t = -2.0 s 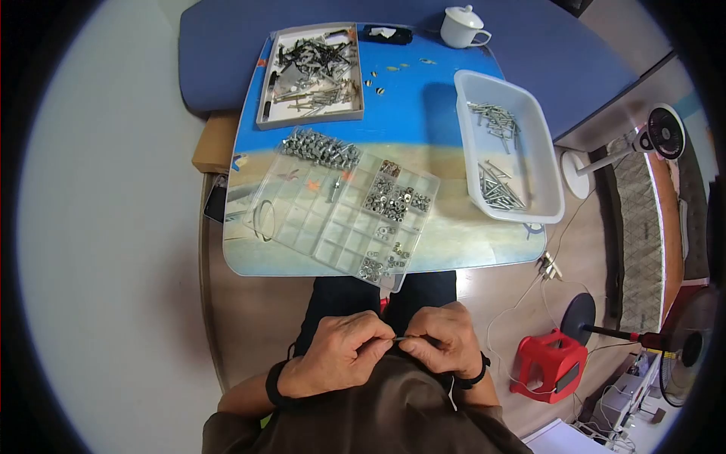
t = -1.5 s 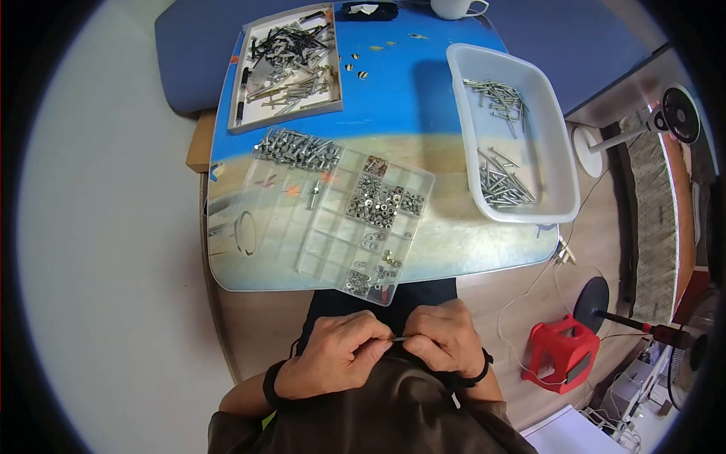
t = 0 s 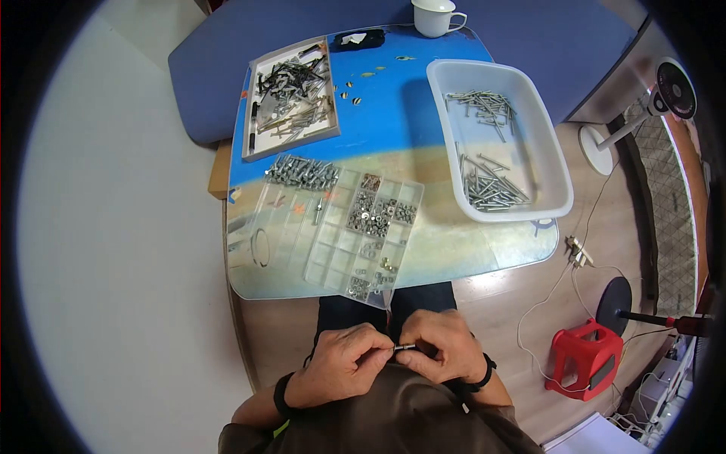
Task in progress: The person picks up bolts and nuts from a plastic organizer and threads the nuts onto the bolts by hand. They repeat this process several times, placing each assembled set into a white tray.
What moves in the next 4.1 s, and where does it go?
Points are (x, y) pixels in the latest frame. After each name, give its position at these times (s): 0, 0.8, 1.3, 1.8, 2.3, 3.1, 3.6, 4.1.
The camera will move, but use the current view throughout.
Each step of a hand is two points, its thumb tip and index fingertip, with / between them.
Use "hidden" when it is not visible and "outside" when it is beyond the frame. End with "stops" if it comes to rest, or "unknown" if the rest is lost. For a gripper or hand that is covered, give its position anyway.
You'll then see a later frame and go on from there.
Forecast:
silver bolt with nut: (403, 347) (390, 327) (360, 282) (334, 242) (314, 209) stops
left hand: (390, 353)/(386, 348) (383, 333)/(380, 327) (330, 297)/(326, 292) (302, 219)/(303, 219) (308, 219)/(307, 220) (288, 260)/(288, 255) (286, 258)/(284, 250) (286, 256)/(284, 250)
right hand: (400, 353)/(411, 347) (387, 333)/(397, 326) (381, 331)/(386, 322) (394, 339)/(393, 332) (398, 333)/(395, 324) (503, 183)/(505, 180) (496, 170)/(500, 161) (501, 169)/(507, 169)

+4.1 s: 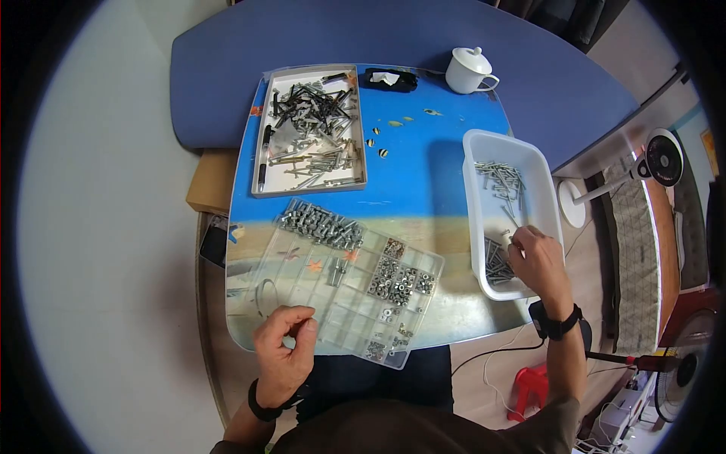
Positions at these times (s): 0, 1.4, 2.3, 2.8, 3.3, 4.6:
long silver bolt: (510, 218) (320, 335) (316, 338) (349, 377) (364, 378) (356, 360)
small metal washer: hidden hidden (369, 316) (364, 367) (375, 372) (342, 363)
left hand: (311, 322)/(308, 314) (309, 337)/(301, 333) (302, 346)/(297, 344) (337, 386)/(331, 389) (350, 387)/(348, 390) (338, 366)/(335, 367)
right hand: (512, 248)/(517, 248) (391, 294)/(383, 282) (369, 312)/(384, 316) (364, 372)/(377, 368) (370, 382)/(382, 370) (410, 300)/(406, 288)

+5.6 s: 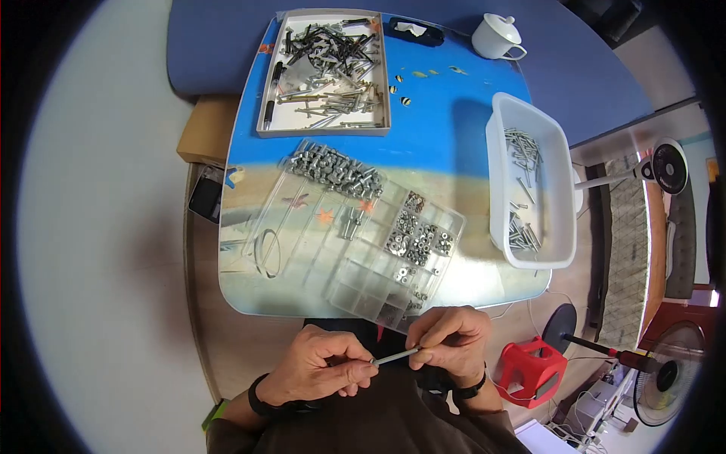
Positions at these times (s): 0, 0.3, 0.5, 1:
long silver bolt: (395, 356) (405, 377) (417, 378) (424, 369)
small metal washer: (375, 362) (386, 382) (397, 383) hidden
small silver nut: (419, 350) (428, 370) (439, 373) (444, 366)
left hand: (372, 367)/(369, 370) (385, 386)/(378, 388) (397, 389)/(388, 391) (404, 377)/(395, 382)
right hand: (418, 357)/(424, 345) (424, 384)/(434, 367) (434, 384)/(442, 368) (440, 373)/(446, 359)

